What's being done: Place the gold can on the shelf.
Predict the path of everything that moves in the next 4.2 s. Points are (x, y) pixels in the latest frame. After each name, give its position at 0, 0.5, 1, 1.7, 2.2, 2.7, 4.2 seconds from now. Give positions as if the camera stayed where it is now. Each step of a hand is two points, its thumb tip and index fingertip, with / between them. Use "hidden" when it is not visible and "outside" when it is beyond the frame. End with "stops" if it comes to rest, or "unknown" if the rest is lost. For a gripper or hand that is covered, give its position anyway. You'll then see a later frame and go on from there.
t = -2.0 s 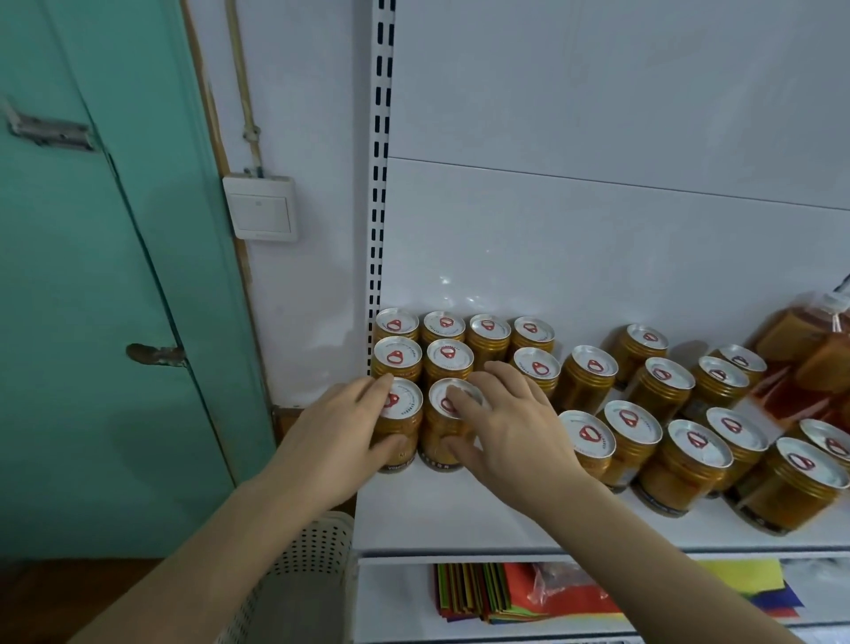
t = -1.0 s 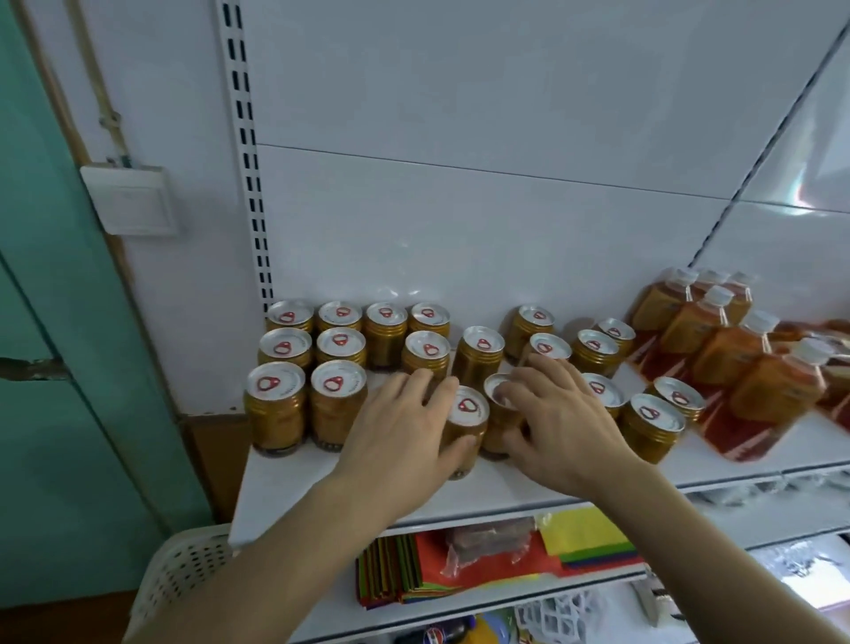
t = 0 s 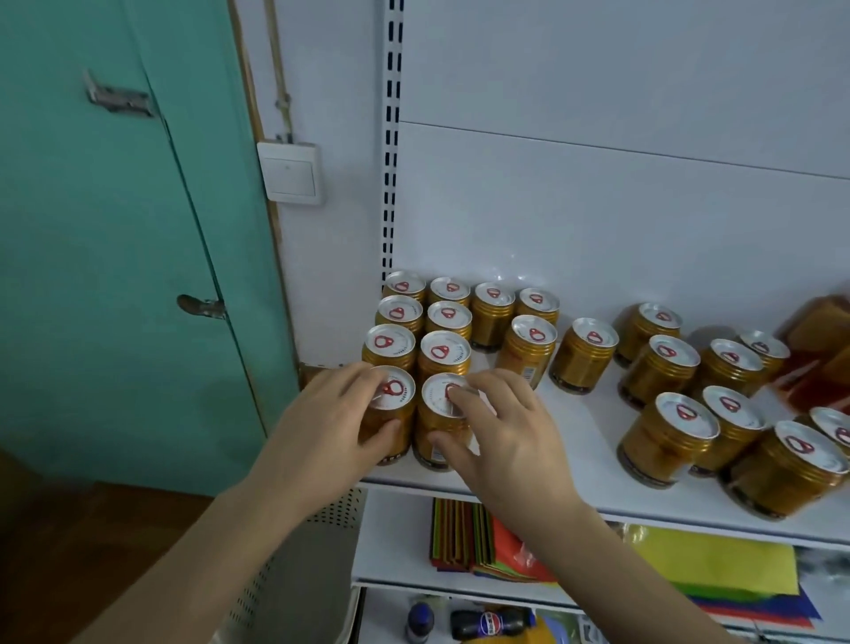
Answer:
gold can: (526, 349) (526, 349) (526, 349) (526, 349) (529, 350) (509, 353) (498, 331)
gold can: (584, 355) (584, 355) (584, 355) (584, 355) (581, 351) (552, 359) (544, 339)
left hand: (398, 424)/(389, 373) (392, 423)/(389, 379) (485, 323)/(480, 297) (491, 311)/(490, 300) (552, 314)/(529, 300) (516, 350)/(505, 342) (697, 443)/(669, 402)
right hand: (443, 433)/(463, 398) (434, 428)/(460, 395) (550, 331)/(553, 319) (545, 314)/(544, 314) (577, 327)/(570, 317) (565, 362)/(561, 351) (728, 441)/(727, 416)

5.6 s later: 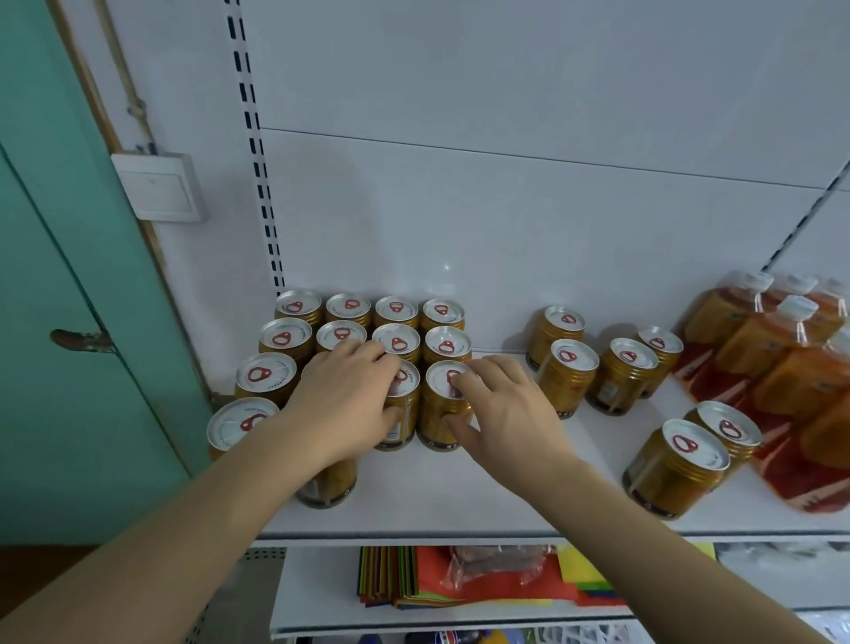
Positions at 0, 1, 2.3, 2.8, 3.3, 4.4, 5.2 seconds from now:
gold can: (396, 404) (393, 385) stops
gold can: (444, 404) (453, 385) stops
gold can: (676, 467) (692, 471) (404, 465) (395, 458) (405, 455) stops
gold can: (724, 437) (705, 445) (464, 465) (454, 454) (464, 461) stops
gold can: (566, 376) (566, 376) (566, 376) (566, 376) (566, 376) (545, 381) (510, 365)
gold can: (555, 333) (555, 333) (555, 333) (555, 333) (555, 333) (539, 341) (486, 320)
left hand: (404, 405)/(402, 363) (710, 488)/(679, 434) (391, 488)/(390, 435) (395, 472)/(395, 415) (466, 433)/(440, 379) (549, 382)/(523, 366) (514, 364)/(494, 338)
right hand: (457, 420)/(464, 401) (720, 465)/(699, 430) (476, 489)/(474, 439) (466, 478)/(465, 429) (501, 456)/(513, 406) (554, 334)/(541, 328) (496, 324)/(485, 316)

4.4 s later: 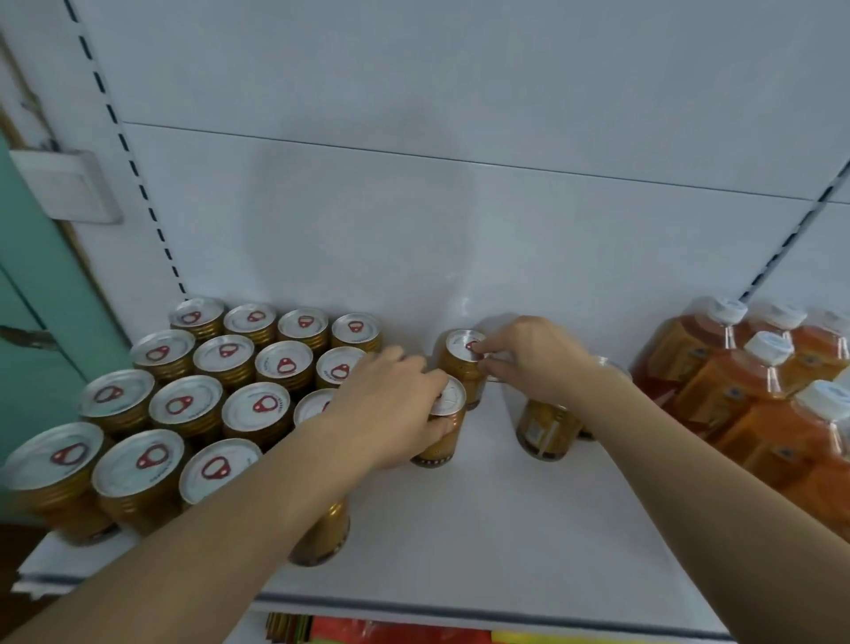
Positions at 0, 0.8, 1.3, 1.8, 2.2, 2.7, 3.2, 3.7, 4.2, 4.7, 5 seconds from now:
gold can: (441, 420) (404, 400) (406, 399) (402, 381) stops
gold can: (464, 367) (404, 341) stops
gold can: (547, 428) (547, 428) (547, 428) (559, 413) (527, 444) (409, 507) (385, 512) (383, 518) stops
gold can: (607, 382) (607, 382) (607, 382) (591, 397) (573, 416) (451, 453) (415, 430) (396, 424) stops
left hand: (454, 419)/(434, 396) (419, 395)/(408, 362) (428, 391)/(417, 347) (565, 427)/(547, 389) (540, 439)/(525, 409) (420, 523)/(397, 491) (400, 518)/(384, 467) (396, 524)/(383, 463) (396, 522)/(378, 450) (398, 453)/(402, 406) (410, 435)/(404, 379)
right hand: (482, 360)/(474, 351) (418, 344)/(412, 334) (454, 353)/(442, 323) (609, 399)/(605, 407) (593, 413)/(570, 397) (461, 453)/(458, 445) (436, 441)/(418, 425) (420, 438)/(399, 423) (448, 461)/(429, 395) (381, 543)/(399, 444) (412, 530)/(456, 434)

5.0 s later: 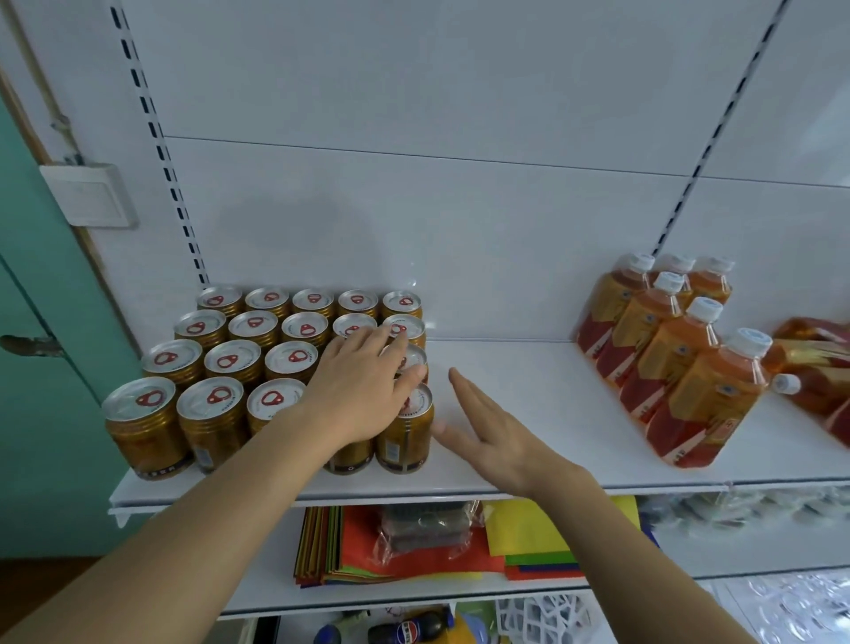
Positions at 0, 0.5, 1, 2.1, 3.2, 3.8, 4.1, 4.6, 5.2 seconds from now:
left hand: (419, 365)/(407, 331) (436, 365)/(420, 328) (444, 354)/(416, 319) (431, 332)/(406, 299) (258, 453)/(268, 339) (195, 457)/(211, 325) (186, 462)/(212, 346) (143, 357)/(183, 330) (149, 312)/(200, 304)
right hand: (429, 428)/(452, 368) (407, 458)/(417, 340) (421, 409)/(418, 318) (427, 354)/(427, 298) (270, 441)/(306, 341) (202, 454)/(239, 348) (198, 448)/(233, 356) (139, 398)/(184, 340) (135, 406)/(183, 332)

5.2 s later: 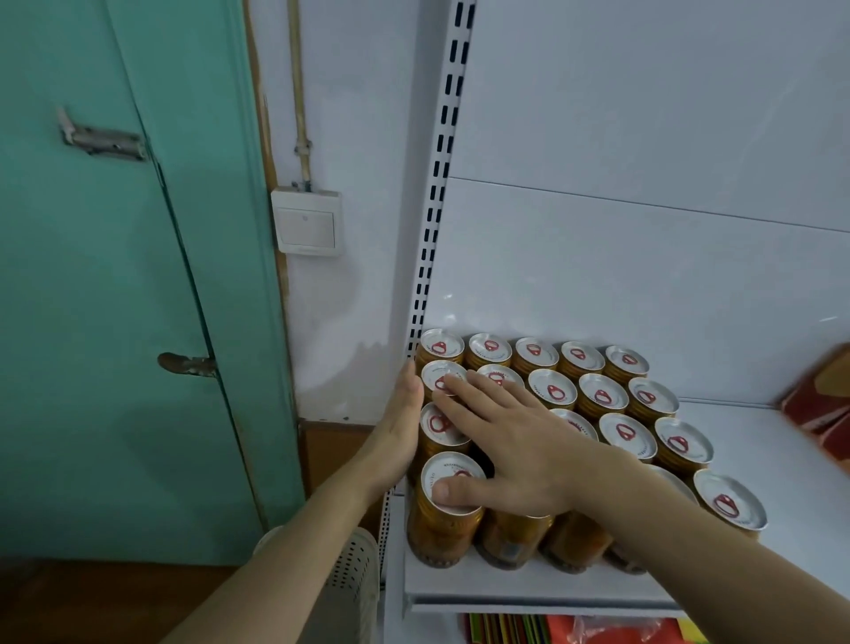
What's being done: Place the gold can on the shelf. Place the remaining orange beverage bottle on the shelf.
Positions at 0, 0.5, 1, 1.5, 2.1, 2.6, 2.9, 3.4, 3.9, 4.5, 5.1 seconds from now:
left hand: (418, 369)/(426, 351) (418, 350)/(440, 342) (415, 353)/(432, 345) (430, 400)/(425, 371) (462, 409)/(433, 343) (542, 486)/(502, 402) (573, 493)/(524, 410) outside outside outside outside
right hand: (435, 485)/(433, 389) (439, 485)/(437, 383) (441, 484)/(439, 385) (444, 484)/(441, 392) (470, 474)/(482, 388) (546, 486)/(561, 415) (583, 509)/(582, 424) outside outside outside outside

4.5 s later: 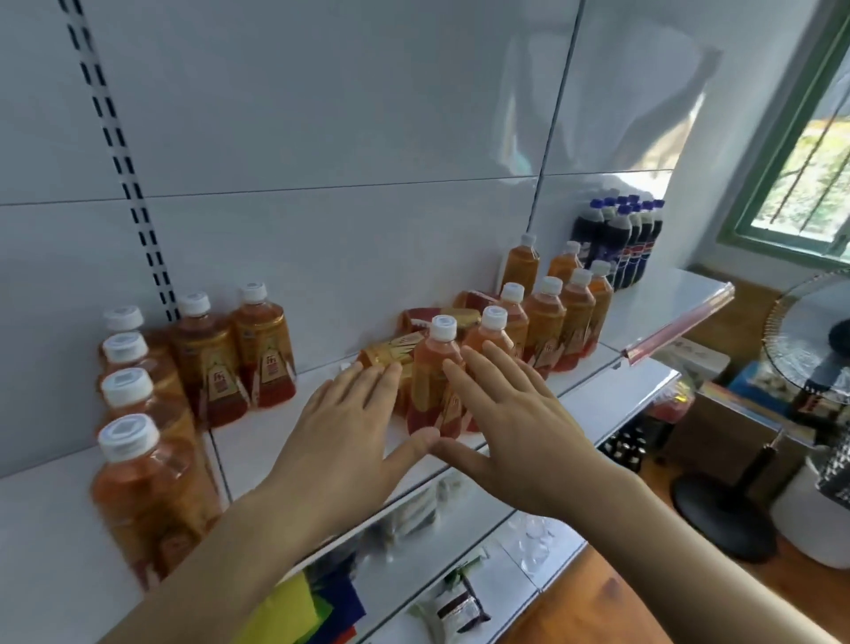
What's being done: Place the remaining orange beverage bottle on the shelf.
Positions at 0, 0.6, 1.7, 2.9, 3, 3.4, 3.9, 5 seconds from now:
orange beverage bottle: (434, 378) (449, 380) (271, 409) (299, 382) stops
orange beverage bottle: (487, 356) (482, 372) (321, 399) (289, 424) stops
orange beverage bottle: (427, 371) (427, 371) (427, 371) (399, 373) (393, 372) (380, 385) (373, 381) (347, 353)
orange beverage bottle: (393, 355) (393, 355) (393, 355) hidden hidden (396, 359) (371, 333) (357, 313)
left hand: (436, 425)/(395, 356) (461, 365)/(437, 305) (293, 378)/(255, 319) (398, 346)/(377, 314) (399, 337)/(379, 308) (390, 334)/(377, 312) (384, 318)/(363, 291) (460, 301)/(440, 264)
right hand: (427, 440)/(443, 355) (489, 375)/(472, 301) (343, 384)/(333, 307) (433, 379)/(425, 359) (428, 380)/(414, 360) (388, 363)/(375, 340) (358, 344)/(346, 316) (484, 275)/(473, 252)

